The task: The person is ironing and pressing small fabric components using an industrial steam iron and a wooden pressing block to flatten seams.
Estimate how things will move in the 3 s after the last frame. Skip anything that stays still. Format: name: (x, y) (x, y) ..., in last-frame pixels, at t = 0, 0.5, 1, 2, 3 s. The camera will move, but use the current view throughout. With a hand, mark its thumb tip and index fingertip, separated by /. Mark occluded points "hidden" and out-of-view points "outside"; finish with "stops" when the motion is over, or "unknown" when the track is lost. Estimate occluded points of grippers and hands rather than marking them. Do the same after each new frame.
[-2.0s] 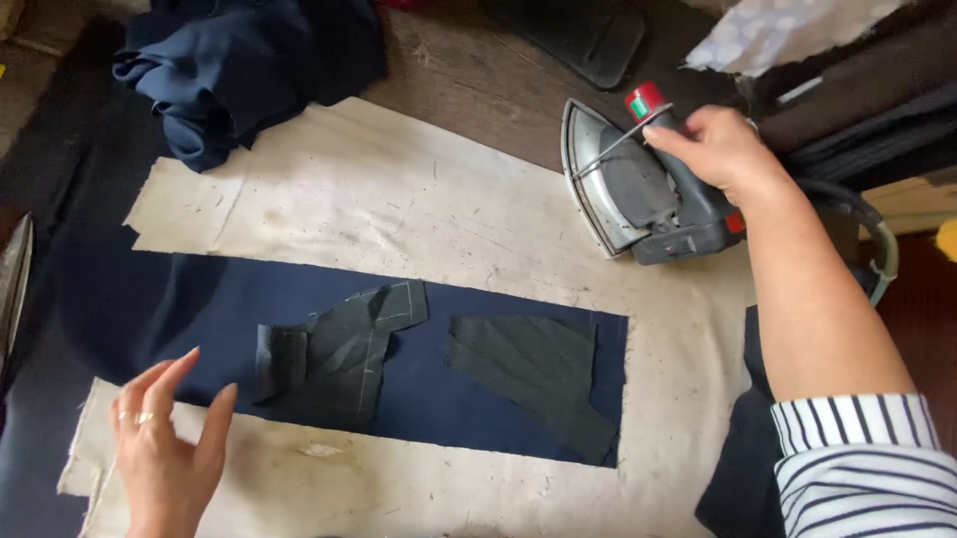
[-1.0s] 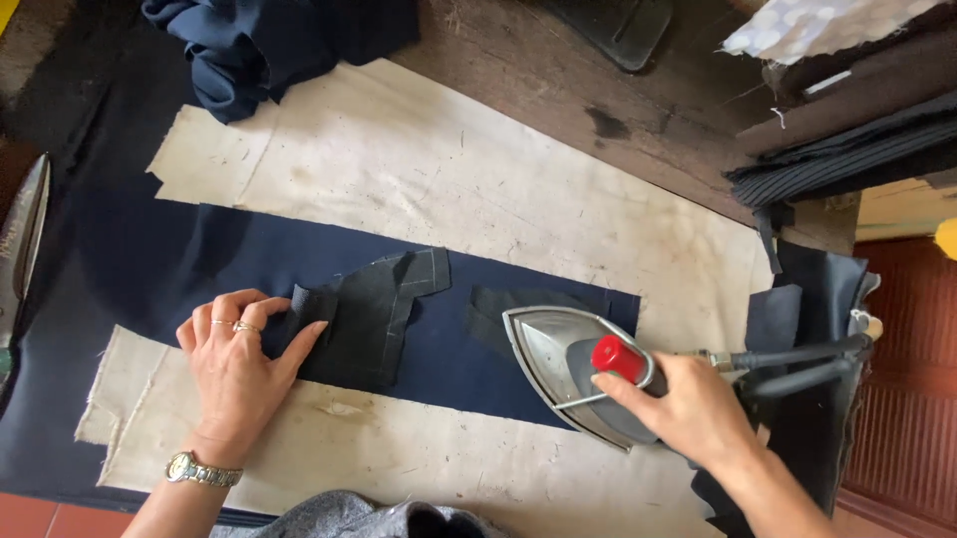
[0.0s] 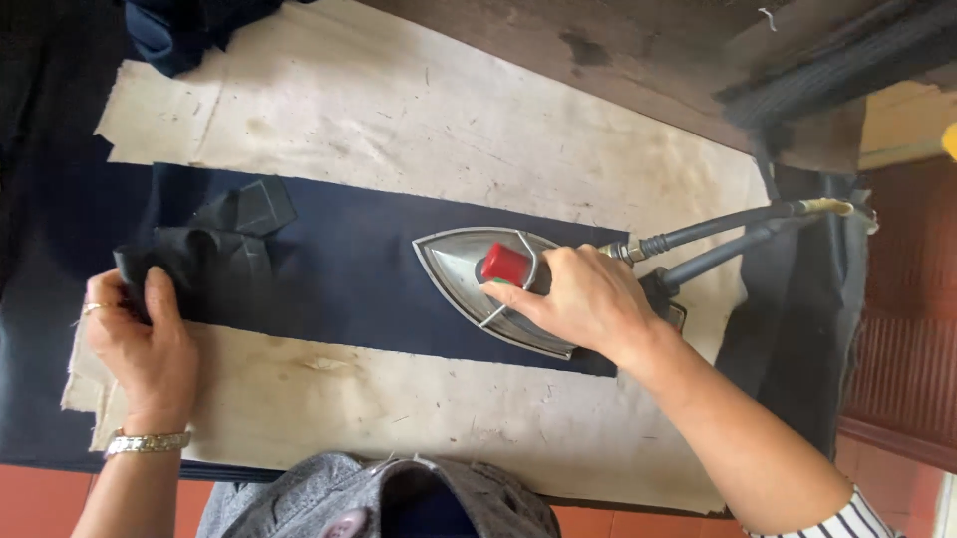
steam iron with red button: (511, 291) (612, 357) (567, 330) (574, 280) (574, 304)
left hand: (151, 275)/(145, 290) (171, 282)/(149, 295) (175, 281)/(157, 297) stops
right hand: (485, 291)/(558, 306) (602, 354)/(669, 378) (548, 324)/(590, 343) (566, 279)/(599, 290) (548, 289)/(628, 305)

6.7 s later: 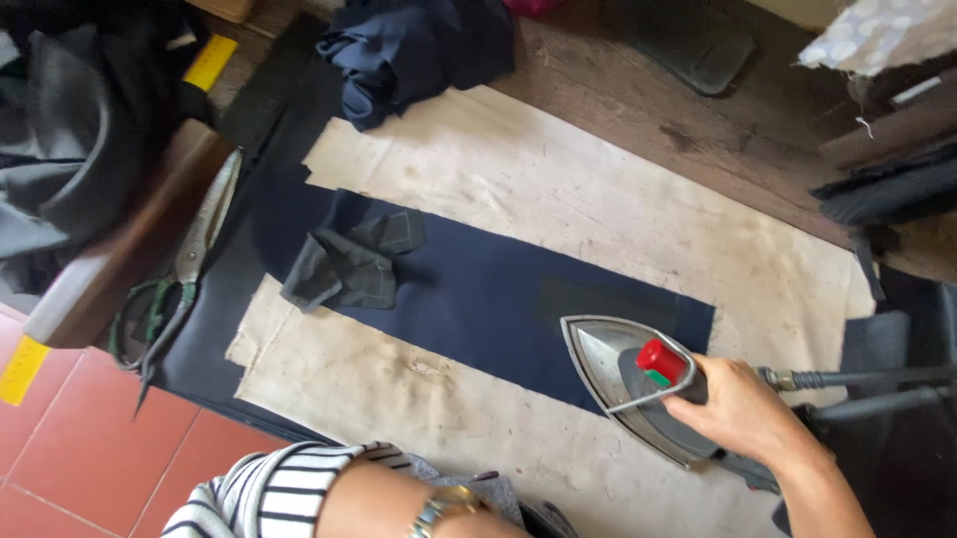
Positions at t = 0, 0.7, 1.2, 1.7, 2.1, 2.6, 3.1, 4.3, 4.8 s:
steam iron with red button: (655, 392) (653, 391) (652, 389) (649, 387) (634, 373) stops
dark fabric piece with chalk lines: (350, 265) (350, 265) (350, 265) (350, 265) (350, 265) (350, 265) (361, 247) (430, 298) (432, 296)
long navy fabric panel: (464, 296) (464, 296) (469, 297) (465, 295) (456, 292) (417, 248) stops
left hand: (799, 365)/(879, 325) (273, 226)/(274, 197) (273, 187)/(263, 183) (270, 185)/(251, 172) (281, 195)/(266, 170) (324, 316)/(304, 302) (288, 290)/(280, 284) (342, 281)/(346, 289) (348, 279)/(341, 288)
right hand: (673, 403)/(686, 403) (669, 405)/(674, 397) (669, 406)/(684, 409) (668, 405)/(679, 407) (672, 422)/(680, 388) (433, 246)/(443, 249) (429, 219)/(436, 222) (545, 257)/(545, 263) (502, 301)/(498, 305)

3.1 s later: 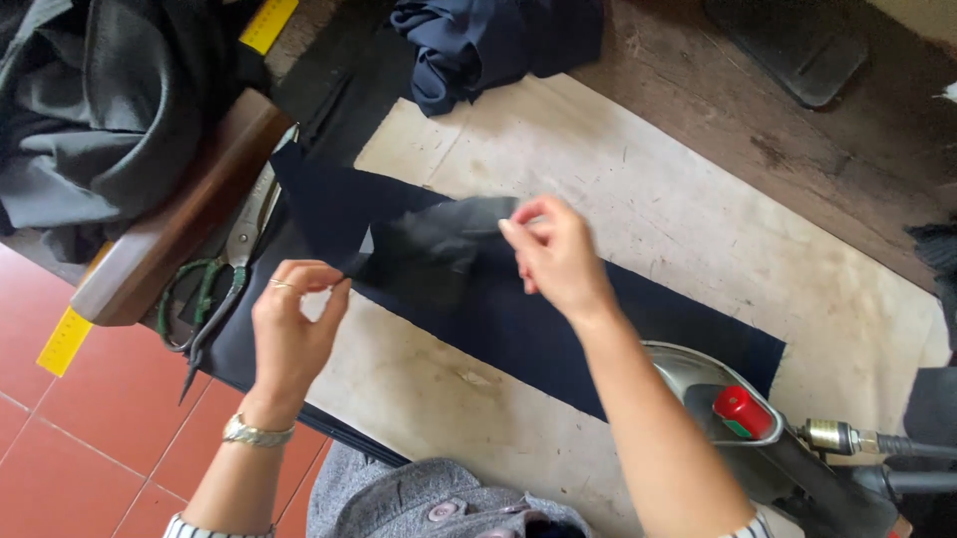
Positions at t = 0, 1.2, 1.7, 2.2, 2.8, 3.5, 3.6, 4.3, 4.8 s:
dark fabric piece with chalk lines: (431, 251) (493, 308) (495, 305) (496, 305) (497, 305) (499, 305) (496, 305) (496, 310) (488, 309)
left hand: (347, 287)/(340, 282) (403, 282)/(403, 288) (409, 280)/(397, 286) (406, 296)/(397, 299) (407, 289)/(400, 303) (405, 289)/(398, 301) (405, 290)/(397, 302) (398, 295)/(393, 308) (393, 298)/(389, 310)
right hand: (508, 228)/(513, 230) (622, 276)/(616, 280) (577, 325)/(567, 325) (641, 271)/(625, 272) (545, 402)/(525, 381) (562, 418)/(528, 375) (564, 419)/(528, 373) (559, 419)/(527, 378) (555, 418)/(523, 377)

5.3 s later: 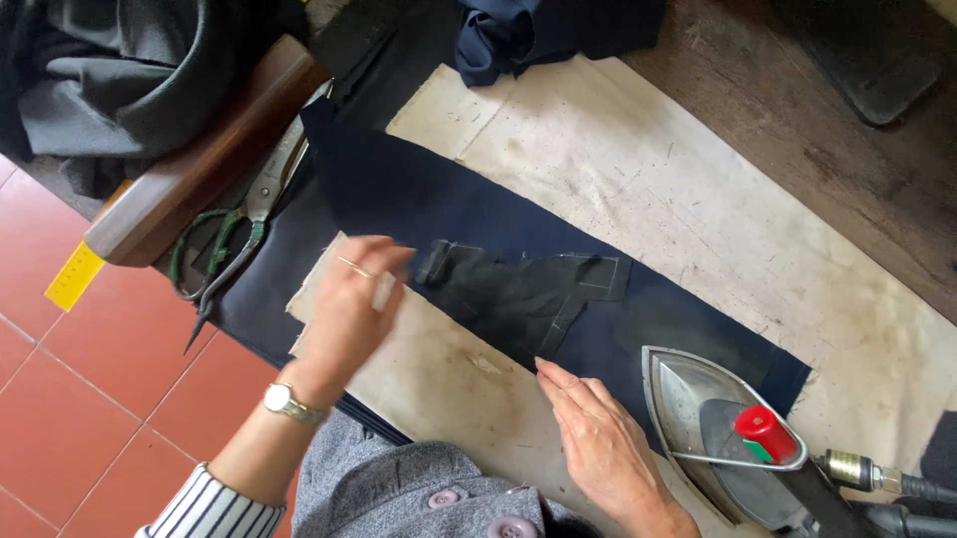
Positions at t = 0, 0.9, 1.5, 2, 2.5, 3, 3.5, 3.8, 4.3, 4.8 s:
steam iron with red button: (752, 445) (752, 445) (752, 445) (752, 445) (752, 445) (752, 445) (752, 445) (752, 445) (752, 445) (772, 455)
left hand: (400, 270)/(410, 254) (563, 341)/(584, 285) (562, 342)/(587, 291) (558, 337)/(579, 278) (535, 337)/(544, 273) (504, 341)/(512, 277) (503, 342)/(516, 280) (503, 341)/(516, 279) (504, 342)/(517, 278) (496, 337)/(508, 299)
right hand: (564, 413)/(539, 375) (618, 320)/(624, 276) (620, 338)/(612, 297) (590, 355)/(574, 313) (574, 356)/(559, 318) (570, 355)/(558, 320) (605, 325)/(596, 283) (603, 326)/(602, 284) (835, 427)/(838, 409) (756, 471)/(769, 462)

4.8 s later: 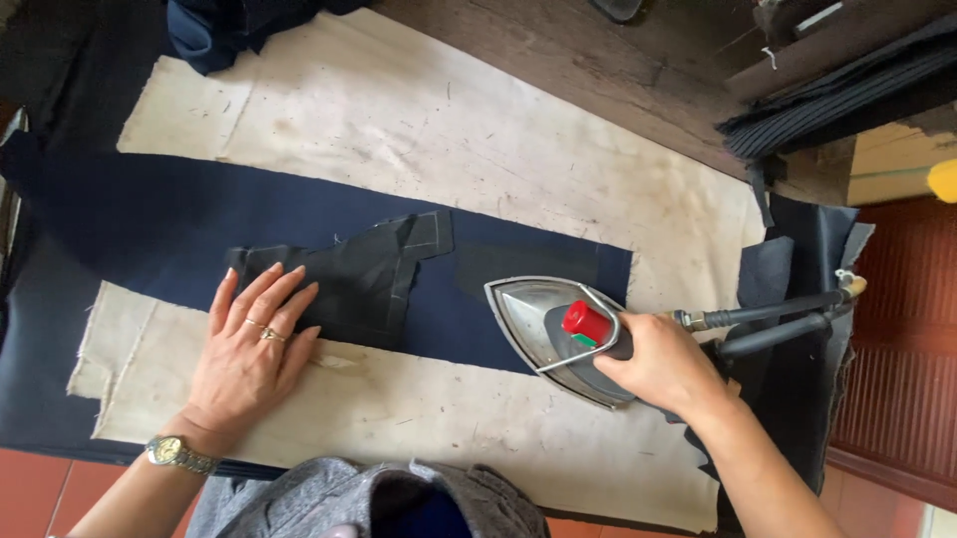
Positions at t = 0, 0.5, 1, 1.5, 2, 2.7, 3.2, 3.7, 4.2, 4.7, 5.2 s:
steam iron with red button: (583, 341) (587, 344) (587, 347) (589, 346) (593, 352) (556, 293) (542, 268) (543, 270) (542, 271) (547, 273) (560, 280)
wooden pressing block: outside outside outside outside outside outside outside outside outside (14, 289) (190, 300)
left hand: (321, 331)/(318, 288) (320, 329)/(316, 293) (317, 330)/(313, 294) (316, 330)/(317, 296) (315, 328)/(315, 293) (310, 323)/(310, 287) (313, 322)/(311, 287) (300, 312)/(299, 280) outside unknown
right hand: (594, 358)/(606, 346) (600, 358)/(608, 354) (601, 359)/(608, 357) (604, 357)/(608, 356) (613, 367)/(628, 375) (579, 313)/(594, 314) (558, 278)/(583, 274) (569, 283)/(579, 273) (559, 285)/(561, 268) (565, 290)/(567, 258) (549, 241)/(577, 275)

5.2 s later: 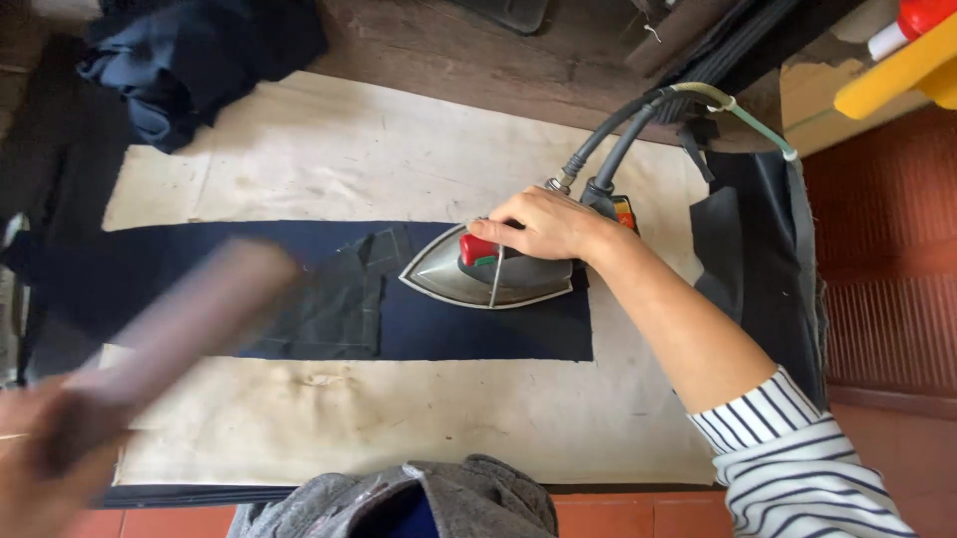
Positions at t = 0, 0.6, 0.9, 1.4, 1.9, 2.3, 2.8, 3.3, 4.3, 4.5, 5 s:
wooden pressing block: (176, 341) (551, 345) (558, 327) (561, 345) (558, 369) (568, 350) (566, 322) (564, 318) (571, 341) (580, 322) (576, 327)
left hand: (168, 434)/(136, 404) (531, 368)/(543, 323) (529, 360)/(542, 312) (342, 414)/(326, 428) (294, 394)/(281, 421) (294, 394)/(280, 421) (293, 392)/(281, 418) (294, 391)/(281, 417) (296, 395)/(282, 421) (310, 393)/(294, 415) (317, 388)/(297, 415)
right hand: (478, 226)/(515, 253) (565, 232)/(565, 248) (600, 331)/(598, 309) (579, 361)/(582, 321) (569, 388)/(569, 345) (572, 371)/(578, 327) (575, 344)/(575, 299) (586, 336)/(583, 293) (578, 364)/(570, 318) (586, 344)/(576, 301) (582, 351)/(577, 304)

